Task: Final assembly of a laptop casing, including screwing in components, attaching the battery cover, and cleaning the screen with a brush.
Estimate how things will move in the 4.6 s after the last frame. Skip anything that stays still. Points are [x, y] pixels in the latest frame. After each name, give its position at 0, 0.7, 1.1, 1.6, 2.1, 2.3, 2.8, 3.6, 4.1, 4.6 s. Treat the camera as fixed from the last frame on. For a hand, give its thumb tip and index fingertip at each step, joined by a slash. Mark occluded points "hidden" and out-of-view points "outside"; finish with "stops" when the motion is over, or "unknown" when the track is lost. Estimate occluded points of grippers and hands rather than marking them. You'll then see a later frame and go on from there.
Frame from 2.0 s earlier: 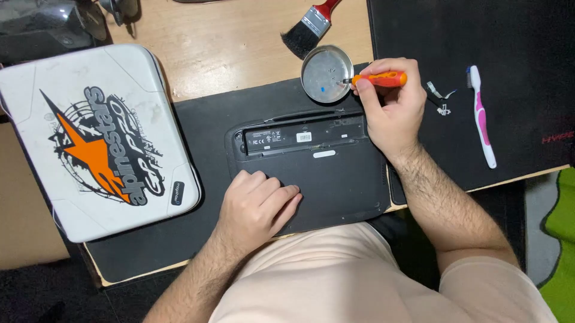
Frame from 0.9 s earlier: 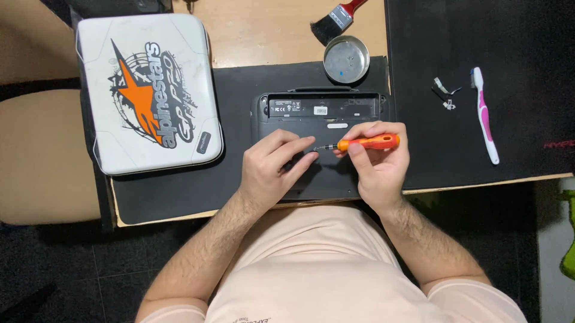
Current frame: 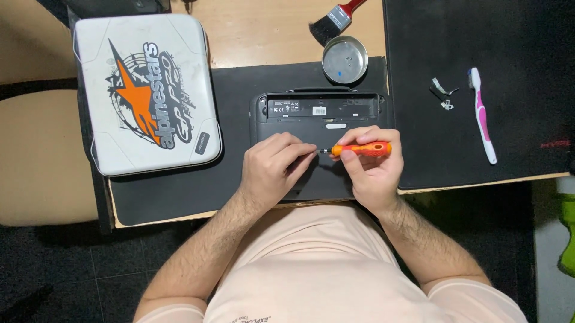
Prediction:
orange and red screwdriver: [358, 150] [355, 152] [354, 153] [353, 156] [327, 193] [324, 194] [319, 196] [319, 195] [321, 196] [308, 196]
left hand: [310, 149]/[312, 149] [310, 150]/[309, 149] [310, 150]/[309, 150] [306, 154]/[308, 140] [284, 202]/[285, 201] [284, 200]/[286, 201] [286, 204]/[288, 201] stops
right hand: [342, 150]/[361, 139] [343, 151]/[363, 143] [342, 153]/[361, 144] [337, 155]/[358, 146] [313, 193]/[327, 178] [311, 195]/[325, 180] [307, 197]/[318, 183] [306, 197]/[318, 185] [308, 196]/[320, 185] [297, 197]/[308, 191]

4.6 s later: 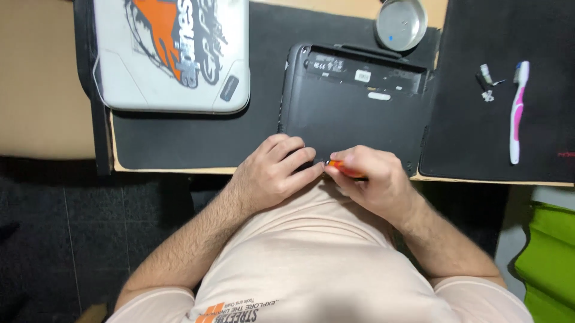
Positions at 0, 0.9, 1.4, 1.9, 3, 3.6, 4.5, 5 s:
right hand: [330, 167]/[345, 162] [338, 174]/[342, 167] [334, 168]/[338, 166] [332, 171]/[334, 166] [339, 171]/[339, 169] [336, 169]/[333, 166] [336, 169]/[334, 167] [338, 166]/[340, 166]

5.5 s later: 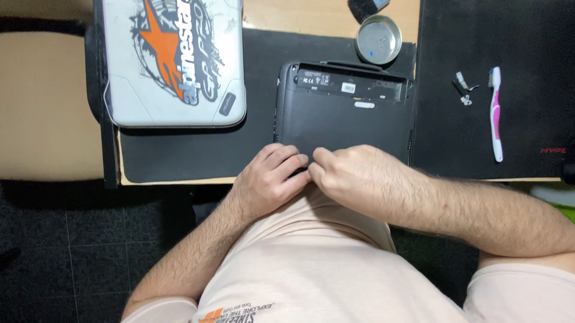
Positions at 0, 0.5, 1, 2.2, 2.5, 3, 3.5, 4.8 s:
orange and red screwdriver: hidden [399, 132] [456, 81] [421, 29] [429, 28] [439, 135] [417, 134] [414, 139]
left hand: [311, 176]/[306, 177] [309, 169]/[316, 169] [329, 167]/[310, 168] [344, 91]/[324, 98] [344, 91]/[327, 97] [353, 110]/[335, 113] [372, 145]/[374, 141] [367, 143]/[366, 142]
right hand: [330, 167]/[327, 170] [389, 135]/[392, 127] [455, 74]/[453, 74] [405, 29]/[423, 19] [410, 29]/[431, 17] [430, 133]/[450, 126] [406, 133]/[426, 123] [399, 140]/[426, 128]

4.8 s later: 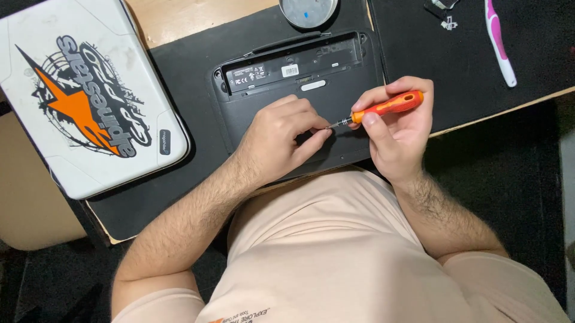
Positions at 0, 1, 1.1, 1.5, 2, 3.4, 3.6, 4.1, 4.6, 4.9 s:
orange and red screwdriver: [383, 108] [439, 151] [438, 151] [433, 151] [430, 150] [431, 152] [430, 151] [417, 146] [398, 149] hidden
left hand: [330, 129]/[328, 128] [370, 158]/[372, 152] [368, 159]/[372, 152] [370, 159]/[373, 151] [371, 162]/[373, 151] [371, 162]/[373, 150] [371, 162]/[373, 151] [369, 161]/[371, 150] [361, 154]/[373, 152] [362, 154]/[373, 151]
right hand: [364, 115]/[395, 88] [417, 147]/[450, 137] [415, 147]/[447, 138] [412, 147]/[441, 137] [409, 146]/[436, 136] [408, 149]/[436, 139] [408, 147]/[434, 139] [406, 143]/[417, 142] [407, 143]/[426, 156] [434, 149]/[421, 159]

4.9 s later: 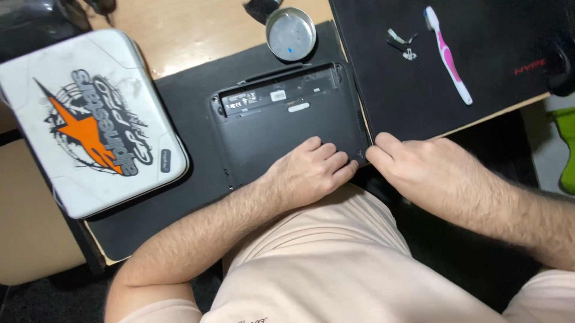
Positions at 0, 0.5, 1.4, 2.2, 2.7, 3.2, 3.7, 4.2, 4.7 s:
right hand: [404, 158]/[394, 167] [367, 159]/[390, 164] [370, 161]/[392, 168] [372, 162]/[386, 160] [383, 156]/[392, 169] [366, 161]/[396, 168] [397, 154]/[393, 165] [387, 155]/[392, 167] [365, 161]/[393, 167]

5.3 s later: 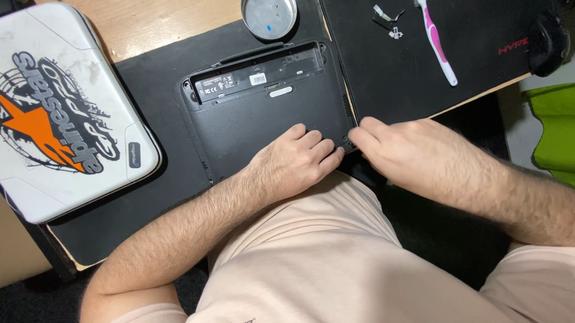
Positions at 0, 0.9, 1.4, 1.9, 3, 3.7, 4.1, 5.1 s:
orange and red screwdriver: hidden hidden [376, 66] [335, 26] [344, 33] stops
round metal tin: [269, 15] [269, 15] [269, 15] [269, 15] [269, 15] [269, 15] [273, 12] outside
small black laptop: [268, 110] [268, 110] [268, 110] [268, 110] [269, 116] [264, 125] stops
left hand: [327, 153]/[338, 150] [329, 155]/[339, 150] [299, 135]/[291, 93] [297, 135]/[290, 95] [147, 193]/[169, 131] [246, 173]/[225, 140] [271, 166]/[247, 119] [281, 136]/[255, 99]
right hand: [394, 147]/[377, 151] [370, 147]/[378, 152] [369, 68]/[374, 54] [335, 23]/[336, 13] [340, 109]/[337, 106] [279, 52]/[278, 17] [264, 42]/[267, 14] [408, 59]/[411, 18]

